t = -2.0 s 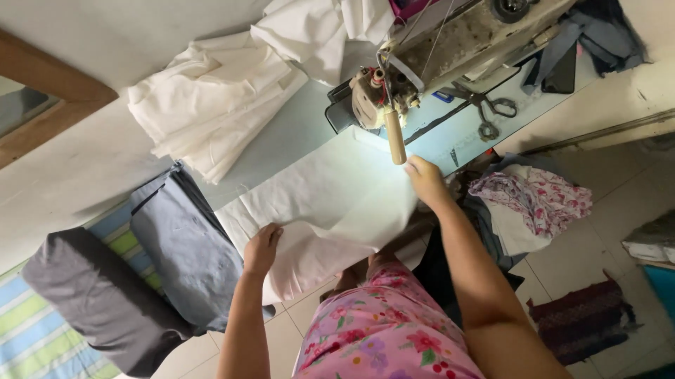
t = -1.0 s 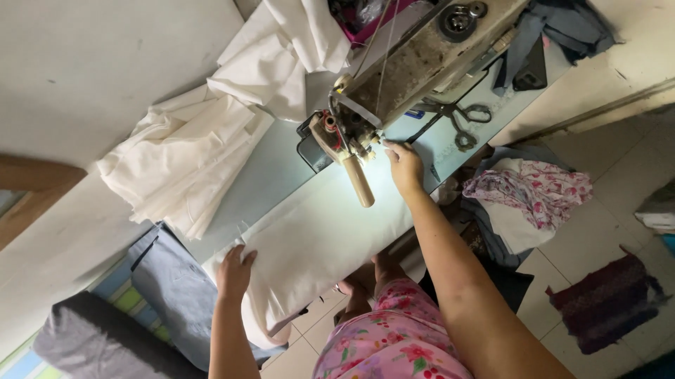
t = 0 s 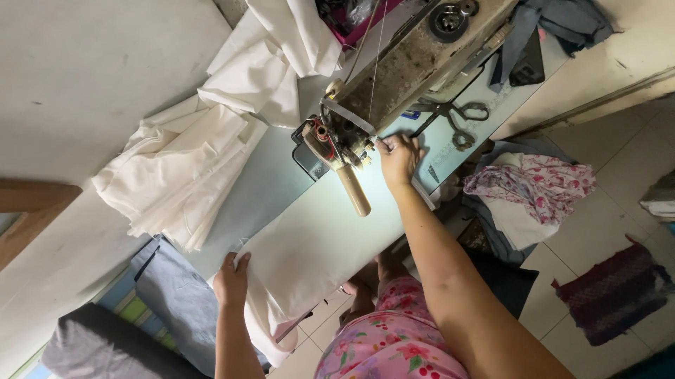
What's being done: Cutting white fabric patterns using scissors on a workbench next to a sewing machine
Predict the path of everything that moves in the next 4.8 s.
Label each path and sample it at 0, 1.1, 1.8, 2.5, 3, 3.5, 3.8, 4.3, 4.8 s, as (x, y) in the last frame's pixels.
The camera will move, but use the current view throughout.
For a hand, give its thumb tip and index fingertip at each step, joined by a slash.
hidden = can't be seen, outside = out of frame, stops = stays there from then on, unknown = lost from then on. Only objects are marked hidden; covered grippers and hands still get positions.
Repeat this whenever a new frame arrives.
folded white fabric: (322, 242) (331, 238) (320, 243) (333, 228) (342, 213) (350, 205) (350, 199) (349, 197) (323, 223)
left hand: (247, 252)/(241, 257) (256, 249)/(242, 257) (192, 304)/(191, 303) (330, 236)/(327, 214) (269, 279)/(261, 265) (235, 299)/(218, 301) (228, 267)/(217, 271) (293, 276)/(274, 261) (207, 316)/(209, 328)
right hand: (375, 142)/(383, 144) (361, 185)/(364, 170) (381, 180)/(378, 156) (374, 202)/(367, 182) (390, 171)/(386, 151) (328, 234)/(313, 216) (338, 226)/(327, 206) (338, 224)/(326, 204) (308, 250)/(292, 233)

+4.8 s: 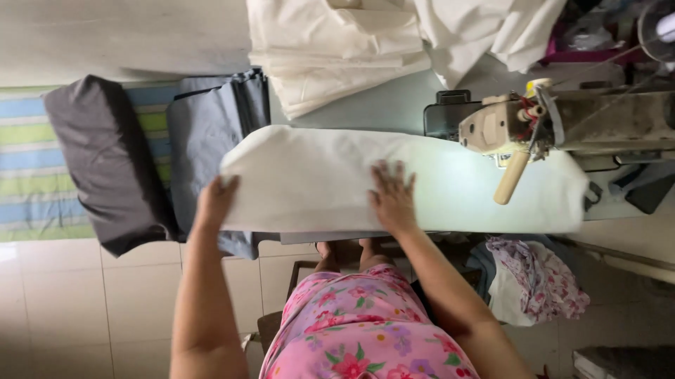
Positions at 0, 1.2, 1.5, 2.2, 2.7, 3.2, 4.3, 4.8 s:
folded white fabric: (401, 182) (381, 186) (382, 178) (389, 175) (385, 177) (382, 178) (383, 179) (376, 169)
left hand: (241, 177)/(232, 189) (378, 253)/(392, 242) (376, 218)/(391, 201) (327, 271)/(340, 254) (320, 276)/(332, 257) (358, 255)/(369, 234) (291, 206)/(295, 185) (292, 204)/(293, 180)
right hand: (372, 193)/(373, 168) (364, 177)/(356, 158) (411, 193)/(408, 181) (413, 200)/(419, 196) (399, 201)/(400, 195) (400, 202)/(400, 197) (399, 206)/(402, 198) (397, 193)/(400, 183)

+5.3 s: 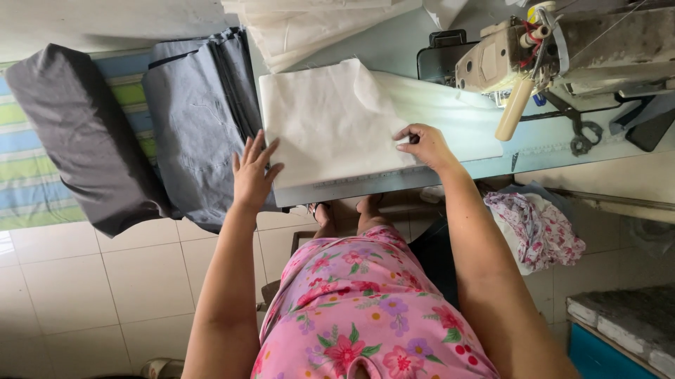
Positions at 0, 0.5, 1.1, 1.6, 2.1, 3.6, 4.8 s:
folded white fabric: (371, 123) (378, 121) (374, 124) (373, 146) (374, 146) (346, 128) (346, 128)
large metal scissors: (574, 119) (574, 119) (574, 119) (574, 119) (574, 119) (397, 210) (380, 190)
left hand: (282, 166)/(277, 142) (283, 187)/(271, 171) (281, 180)/(277, 158) (312, 150)/(306, 125) (311, 149)/(306, 124) (350, 140)/(353, 117) (362, 172)/(354, 130)
right hand: (396, 149)/(396, 140) (395, 151)/(398, 140) (396, 149)/(396, 137) (328, 137)/(320, 121) (336, 159)/(331, 132) (402, 235)/(399, 238) (376, 213)/(378, 222)

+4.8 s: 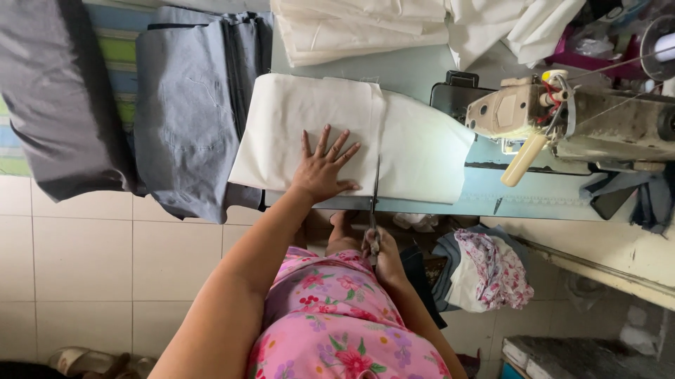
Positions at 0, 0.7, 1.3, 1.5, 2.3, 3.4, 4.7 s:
folded white fabric: (348, 137) (348, 137) (348, 137) (348, 137) (348, 137) (348, 137) (385, 114)
large metal scissors: (373, 208) (372, 201) (371, 172) (372, 169) (377, 142) (450, 230) (438, 235)
white fabric offcut: hidden hidden hidden hidden (424, 149) (454, 155) (491, 66)
left hand: (358, 187)/(359, 144) (360, 158)/(356, 143) (366, 134)/(369, 106) (367, 135)/(368, 106) (367, 136)/(367, 104) (426, 147)/(428, 147) (385, 139)/(388, 108)
right hand: (364, 230)/(363, 239) (364, 217)/(365, 231) (369, 190)/(367, 208) (366, 187)/(370, 203) (369, 160)/(374, 177) (422, 253)/(434, 268) (418, 262)/(418, 266)

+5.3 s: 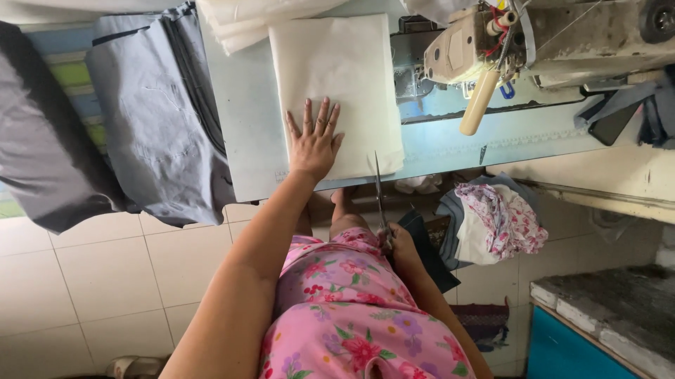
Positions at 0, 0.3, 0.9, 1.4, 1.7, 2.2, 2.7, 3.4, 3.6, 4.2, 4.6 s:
folded white fabric: (337, 97) (338, 102) (338, 102) (338, 102) (338, 102) (338, 106) (338, 108) (336, 114) stops
left hand: (342, 134)/(339, 106) (342, 136)/(339, 107) (342, 136)/(338, 108) (345, 144)/(355, 119) (355, 151)/(361, 125) (357, 154)/(360, 128) (362, 163)/(358, 130) (366, 182)/(359, 137) (368, 183)/(359, 137) stops
right hand: (378, 238)/(379, 239) (378, 237)/(381, 239) (379, 238)/(379, 239) (382, 242)/(382, 241) (380, 242)/(382, 244) (372, 234)/(377, 239) (369, 230)/(378, 239) (366, 217)/(368, 229) (366, 226)/(372, 235) (369, 210)/(371, 225) (365, 210)/(371, 227)

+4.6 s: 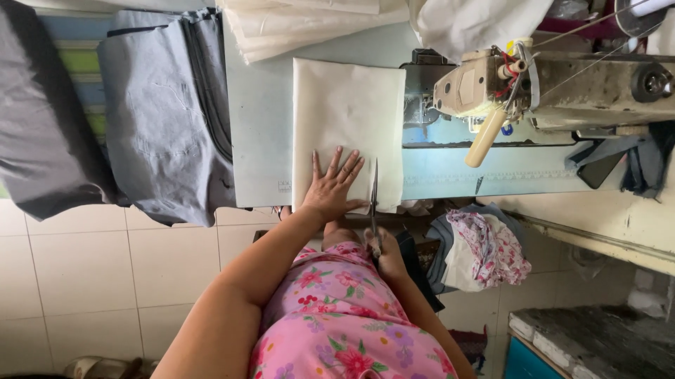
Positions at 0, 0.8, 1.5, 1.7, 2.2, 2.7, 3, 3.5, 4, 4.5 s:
folded white fabric: (348, 135) (344, 143) (343, 152) stops
large metal scissors: (374, 210) (373, 201) (373, 201) (373, 199) (373, 193) (373, 187) (374, 189) (373, 185) (373, 176) (375, 163)
left hand: (368, 205)/(364, 158) (363, 182)/(356, 141) (362, 195)/(357, 150) (362, 196)/(357, 153) (360, 146)/(364, 119) (362, 158)/(363, 130) (363, 161)/(363, 131) (358, 134)/(360, 114) (366, 138)/(364, 106) (360, 133)/(363, 105)
right hand: (363, 227)/(367, 244) (364, 221)/(367, 235) (365, 217)/(368, 234) (363, 216)/(369, 231) (364, 210)/(365, 233) (364, 203)/(367, 224) (365, 206)/(371, 224) (362, 201)/(369, 220) (363, 189)/(368, 210) (364, 180)/(370, 199)

